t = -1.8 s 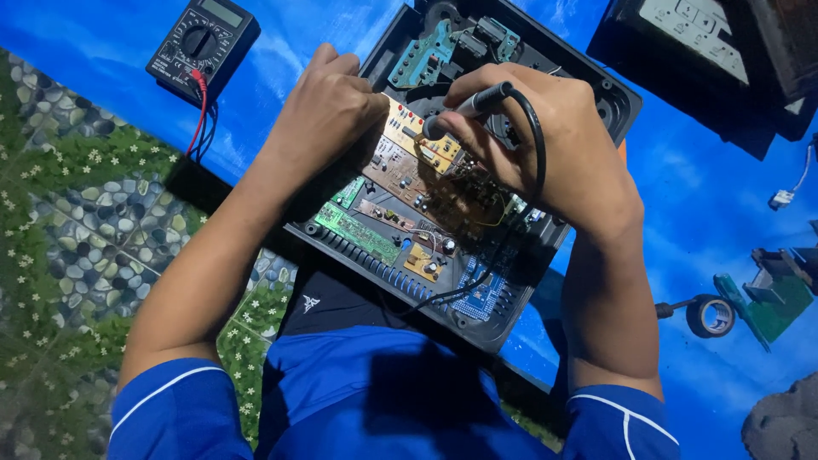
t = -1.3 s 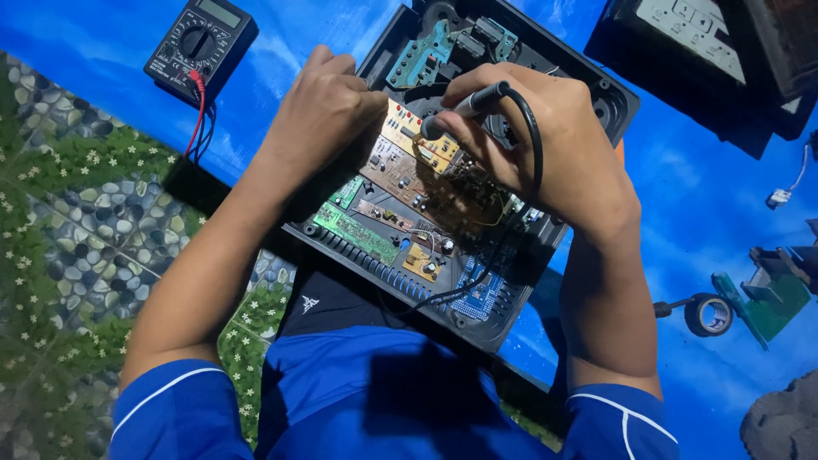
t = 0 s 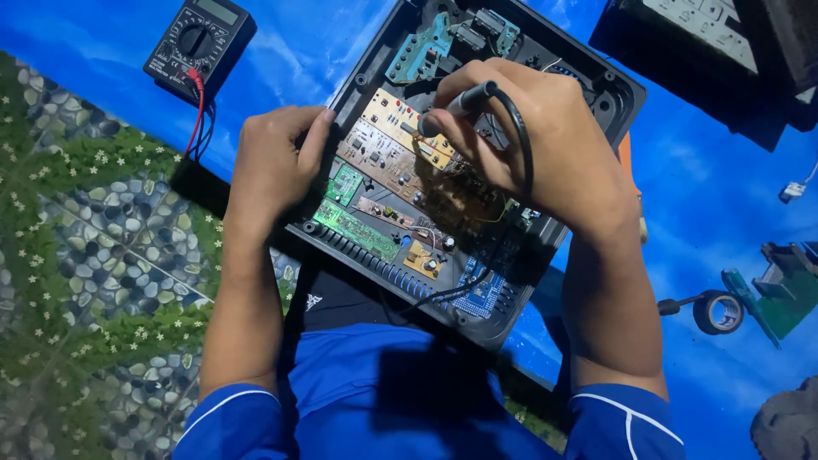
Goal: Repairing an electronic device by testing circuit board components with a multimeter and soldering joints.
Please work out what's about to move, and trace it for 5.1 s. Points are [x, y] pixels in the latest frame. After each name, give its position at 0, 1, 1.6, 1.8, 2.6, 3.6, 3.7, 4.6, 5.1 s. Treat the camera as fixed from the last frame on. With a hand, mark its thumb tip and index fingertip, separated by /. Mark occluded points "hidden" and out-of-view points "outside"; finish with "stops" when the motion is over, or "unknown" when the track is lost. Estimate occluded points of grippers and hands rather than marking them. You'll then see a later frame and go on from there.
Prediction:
grey soldering iron with black cord: [458, 107] [457, 106] [457, 104] [456, 102] [463, 119] [457, 152] stops
right hand: [430, 119]/[447, 100] [429, 116]/[444, 98] [430, 114]/[449, 102] [431, 114]/[444, 93] [442, 125]/[456, 116] [438, 161]/[449, 146] stops

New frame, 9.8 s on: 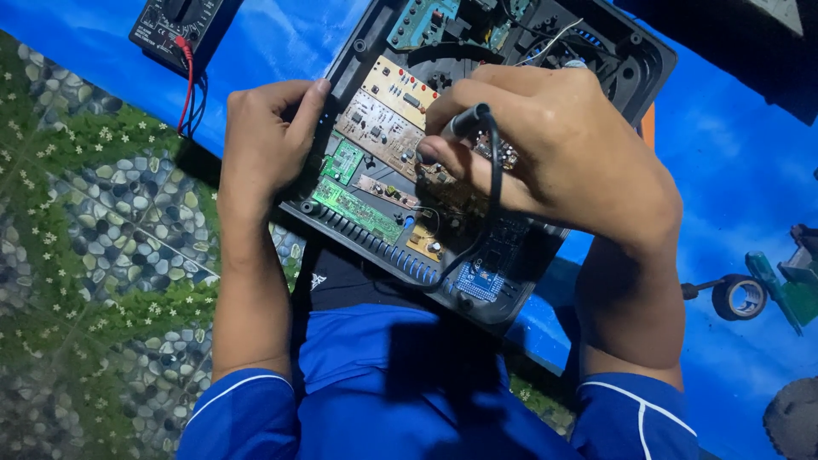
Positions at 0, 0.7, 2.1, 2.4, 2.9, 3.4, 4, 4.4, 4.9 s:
grey soldering iron with black cord: [454, 129] [450, 130] [512, 162] [513, 161] [511, 157] [507, 155] [514, 139] [508, 128] [506, 124]
left hand: [319, 86]/[317, 84] [318, 86]/[315, 85] [315, 88]/[313, 84] [315, 87]/[313, 83] [314, 82]/[312, 79] [311, 80]/[309, 80] [312, 73]/[302, 72] [315, 64]/[314, 72] [308, 56]/[314, 62]
right hand: [430, 144]/[447, 125] [426, 144]/[445, 128] [507, 182]/[507, 146] [500, 181]/[505, 147] [506, 179]/[510, 142] [490, 182]/[504, 146] [512, 167]/[509, 135] [517, 154]/[497, 128] [510, 154]/[499, 136]

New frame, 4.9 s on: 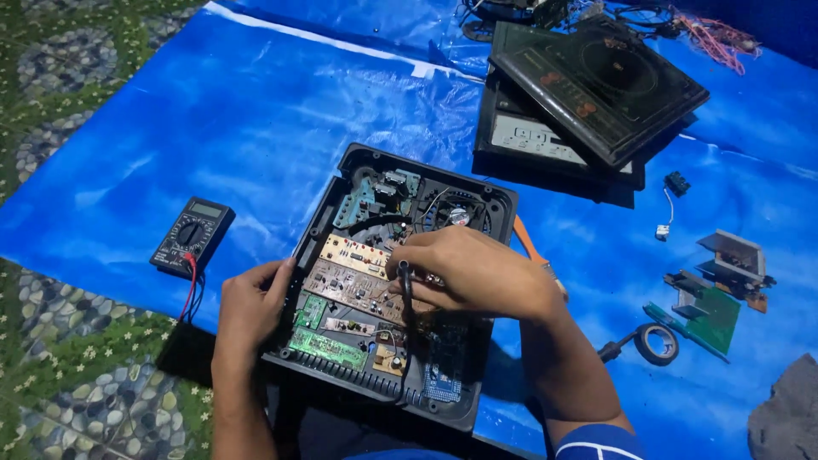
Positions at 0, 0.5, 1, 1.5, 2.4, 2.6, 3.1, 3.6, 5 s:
grey soldering iron with black cord: [401, 270] [395, 264] [400, 263] [394, 253] [392, 263] [397, 261] [391, 263] [395, 268] [412, 275]
right hand: [408, 286]/[401, 278] [406, 283]/[399, 275] [404, 281]/[397, 274] [398, 270]/[387, 263] [394, 279]/[384, 271] [397, 275]/[384, 268] [393, 276]/[381, 269] [397, 278]/[381, 269] [430, 290]/[404, 269]

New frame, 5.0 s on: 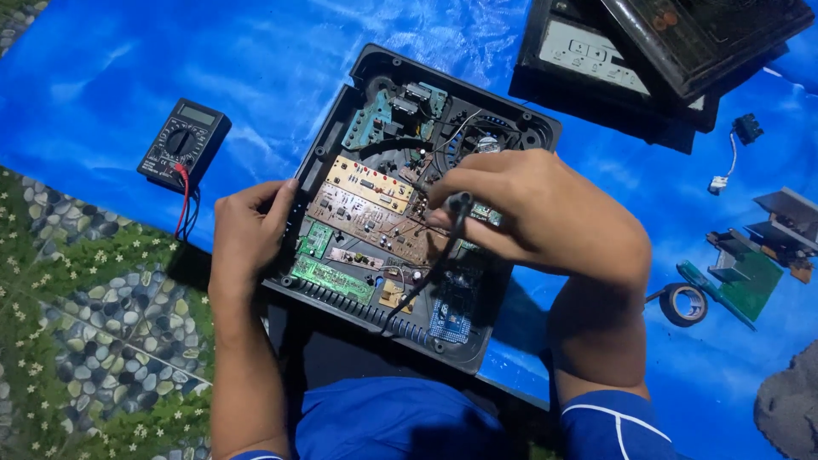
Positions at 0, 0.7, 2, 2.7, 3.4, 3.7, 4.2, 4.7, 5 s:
grey soldering iron with black cord: [449, 208] [488, 146] [485, 151] [479, 154] [479, 154] stops
right hand: [469, 227]/[440, 199] [491, 168]/[473, 140] [498, 172]/[476, 140] [488, 174]/[469, 147] [480, 172]/[470, 147] [475, 169]/[469, 146] [472, 173]/[465, 148] [479, 172]/[466, 148] [470, 172]/[464, 149]

